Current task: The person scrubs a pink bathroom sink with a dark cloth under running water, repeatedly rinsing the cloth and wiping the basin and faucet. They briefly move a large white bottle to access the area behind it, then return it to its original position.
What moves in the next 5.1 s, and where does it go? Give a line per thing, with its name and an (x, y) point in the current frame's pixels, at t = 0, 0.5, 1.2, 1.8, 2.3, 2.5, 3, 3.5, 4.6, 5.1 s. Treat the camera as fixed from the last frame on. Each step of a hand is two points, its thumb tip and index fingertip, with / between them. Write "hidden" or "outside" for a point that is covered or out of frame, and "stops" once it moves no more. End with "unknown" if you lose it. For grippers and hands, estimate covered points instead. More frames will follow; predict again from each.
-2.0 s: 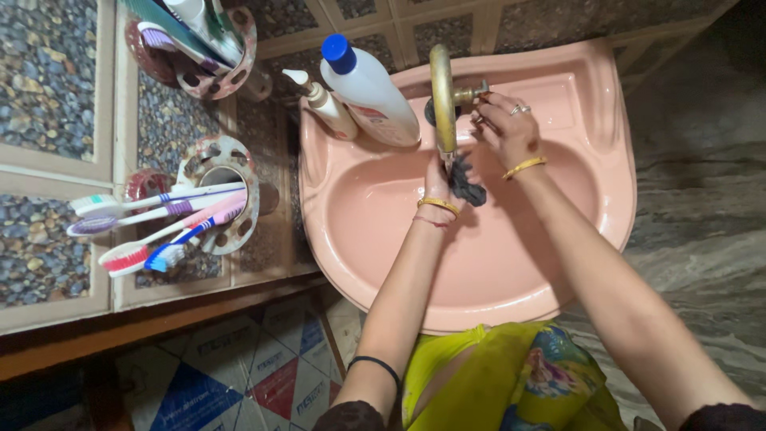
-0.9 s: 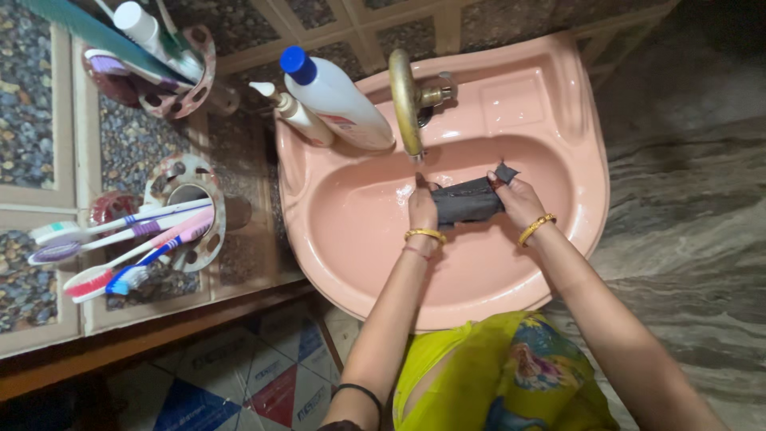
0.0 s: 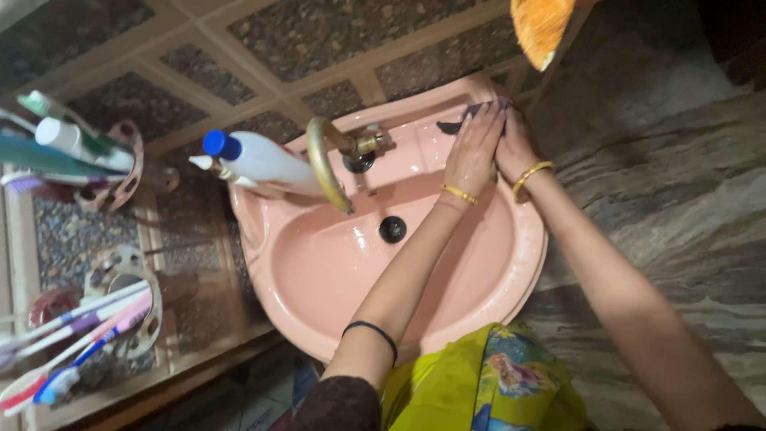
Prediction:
dark gray cloth: (474, 117) (489, 112) (513, 219) (520, 298) (481, 348) (450, 368) (383, 299) (362, 245) (384, 234) (388, 252)
metal faucet handle: (379, 139) (379, 139) (379, 139) (379, 139) (379, 139) (379, 139) (379, 139) (379, 155) (376, 157) (386, 148)
left hand: (491, 143)/(501, 109) (538, 150)/(525, 125) (540, 257)/(543, 217) (507, 326)/(503, 286) (472, 365)/(474, 331) (447, 371)/(451, 342) (351, 298)/(376, 286) (351, 246)/(354, 230) (367, 214)/(376, 209) (362, 213)/(372, 220)
right hand: (498, 126)/(502, 100) (529, 141)/(518, 138) (552, 232)/(541, 218) (523, 304)/(553, 284) (485, 357)/(501, 328) (453, 368)/(457, 353) (411, 223)/(404, 183) (387, 211)/(377, 196) (367, 193)/(358, 176) (380, 183)/(386, 175)

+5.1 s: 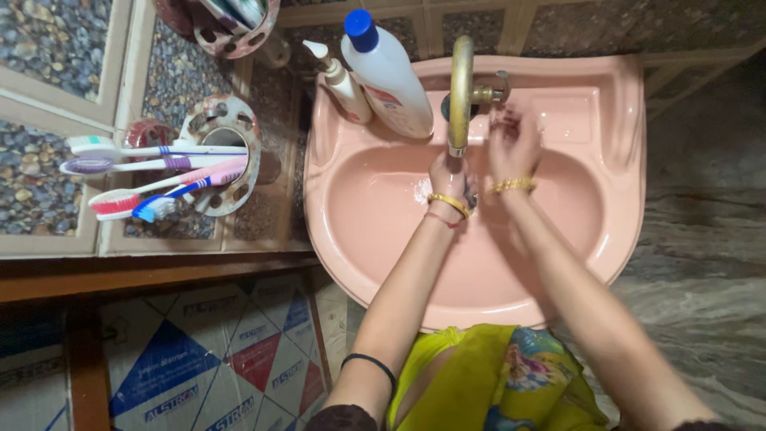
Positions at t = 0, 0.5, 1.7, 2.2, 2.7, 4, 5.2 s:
dark gray cloth: (468, 193) (483, 197) (491, 207) (533, 187) (571, 124) (476, 195) (440, 181)
left hand: (459, 145)/(465, 155) (477, 193)/(474, 179) (464, 174)/(468, 181) (502, 154)/(501, 155) (497, 162)/(491, 155) (459, 185)/(449, 175) (426, 156)/(436, 155)
right hand: (494, 118)/(505, 113) (484, 169)/(467, 181) (496, 191)/(498, 188) (554, 135)/(559, 128) (523, 117)/(574, 95) (477, 175)/(464, 178) (443, 169)/(435, 167)

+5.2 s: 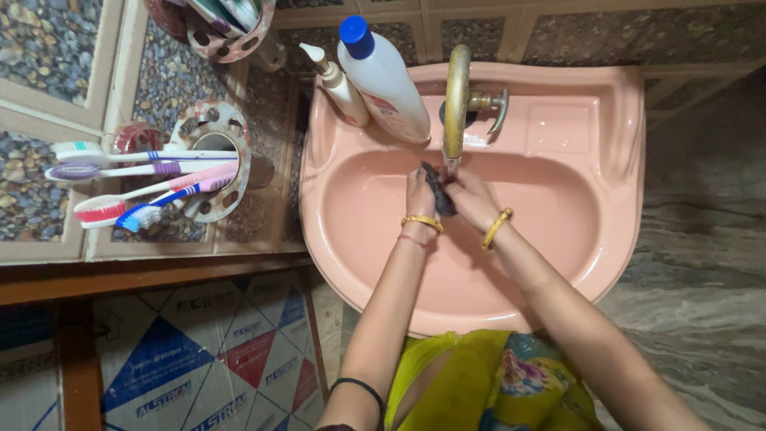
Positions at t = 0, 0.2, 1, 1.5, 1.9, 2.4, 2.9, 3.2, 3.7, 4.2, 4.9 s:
dark gray cloth: (438, 192) (460, 194) (459, 192) (492, 207) (484, 210) (484, 203) (518, 226) (600, 192) (635, 172) (641, 152) (631, 259)
left hand: (424, 165)/(434, 164) (440, 166)/(460, 167) (452, 162)/(457, 176) (503, 213)/(489, 172) (496, 210)/(483, 184) (479, 192)/(474, 192) (508, 215)/(500, 210) (567, 181)/(575, 166) (620, 212)/(635, 192) (671, 168)/(668, 136) (636, 273)/(669, 236)
right hand: (441, 180)/(433, 178) (504, 142)/(501, 121) (513, 125)/(513, 135) (497, 179)/(479, 183) (483, 187)/(472, 192) (501, 205)/(494, 202) (542, 220)/(536, 216) (633, 189)/(634, 179) (622, 214)/(649, 185) (619, 179)/(613, 168) (592, 258)/(613, 243)

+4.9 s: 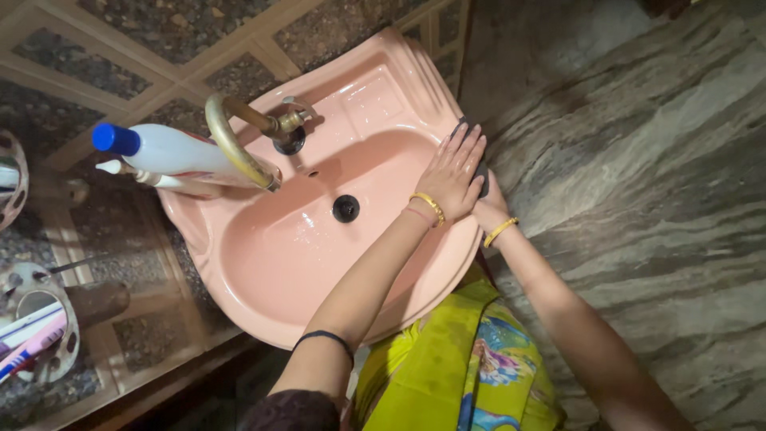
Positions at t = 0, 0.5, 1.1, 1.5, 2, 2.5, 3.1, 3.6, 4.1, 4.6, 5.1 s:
dark gray cloth: (479, 171) (470, 219) (466, 202) (468, 198) (458, 280) (385, 329) (304, 287) (298, 232) (304, 218) (305, 201) (319, 221)
metal faucet handle: (302, 113) (302, 113) (302, 113) (302, 113) (302, 113) (302, 113) (302, 113) (298, 129) (298, 135) (281, 136) (293, 123)
left hand: (479, 183)/(479, 138) (468, 245)/(446, 203) (479, 220)/(430, 192) (487, 236)/(436, 197) (458, 312)/(429, 282) (391, 343)/(374, 338) (281, 287)/(308, 273) (280, 226)/(294, 209) (281, 203)/(293, 201) (284, 192)/(293, 181) (278, 209)/(303, 218)
right hand: (458, 189)/(470, 164) (450, 241)/(493, 217) (469, 216)/(486, 195) (481, 215)/(456, 211) (429, 300)/(479, 291) (384, 352)/(391, 323) (338, 219)/(331, 196) (303, 168)/(283, 135) (296, 211)/(291, 220) (274, 157)/(266, 147) (310, 215)/(302, 226)

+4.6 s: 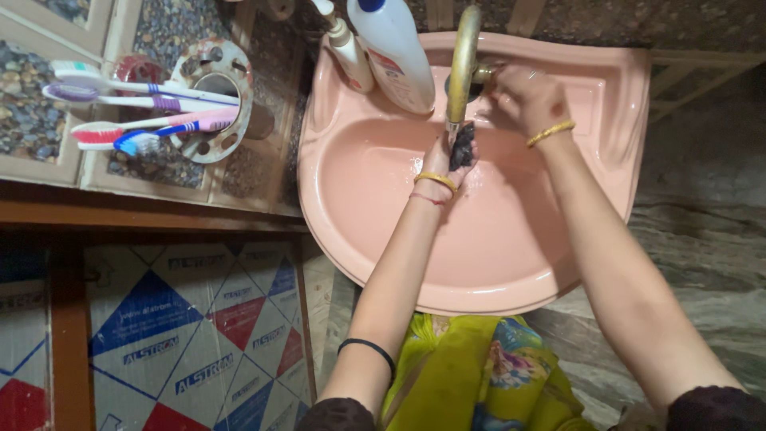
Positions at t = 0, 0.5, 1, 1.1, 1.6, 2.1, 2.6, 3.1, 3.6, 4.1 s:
dark gray cloth: (462, 147) (460, 172) (458, 196) (463, 211) (470, 238) (476, 237) (531, 242) (589, 270) (554, 287) (494, 318)
left hand: (452, 126)/(468, 123) (446, 136)/(457, 160) (465, 177)/(462, 190) (458, 181)/(462, 182) (455, 230)/(450, 220) (473, 232)/(468, 225) (489, 222)/(499, 217) (582, 303)/(578, 250) (566, 310)/(592, 282) (539, 331)/(565, 310)
right hand: (496, 92)/(499, 79) (461, 162)/(443, 165) (456, 181)/(439, 187) (471, 185)/(452, 184) (489, 220)/(478, 234) (481, 249)/(484, 235) (577, 250)/(576, 232) (591, 319)/(599, 306) (603, 302)/(610, 298) (588, 313)/(584, 306)

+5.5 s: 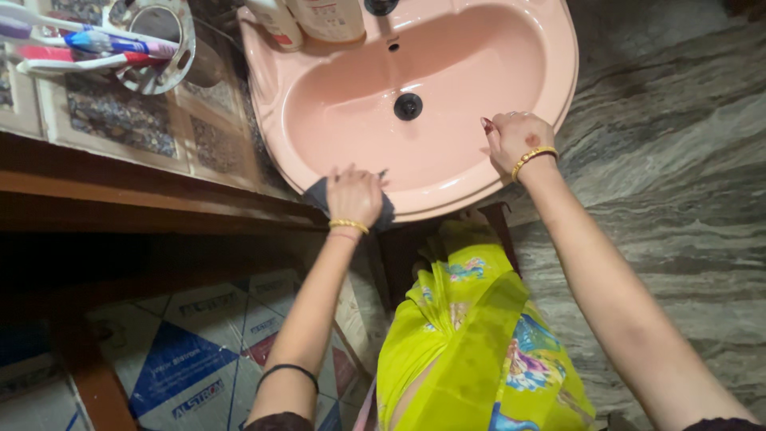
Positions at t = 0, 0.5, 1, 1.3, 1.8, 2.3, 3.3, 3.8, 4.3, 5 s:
dark gray cloth: (349, 200) (353, 147) (394, 68) (394, 53) (389, 53) (382, 68) (392, 59) (378, 91) (365, 121) (359, 132)
left hand: (376, 178)/(372, 182) (323, 110)/(347, 116) (351, 51)/(371, 36) (356, 32)/(373, 24) (367, 43)/(359, 53) (361, 72)/(361, 64) (359, 29)/(376, 35) (367, 69)/(388, 85) (331, 114)/(350, 111) (313, 148)/(301, 146)
right hand: (487, 125)/(499, 132) (470, 113)/(481, 110) outside outside (395, 34)/(380, 23) (406, 56)/(393, 42) outside (379, 88)/(375, 102) (380, 105)/(369, 109) (374, 108)/(355, 102)

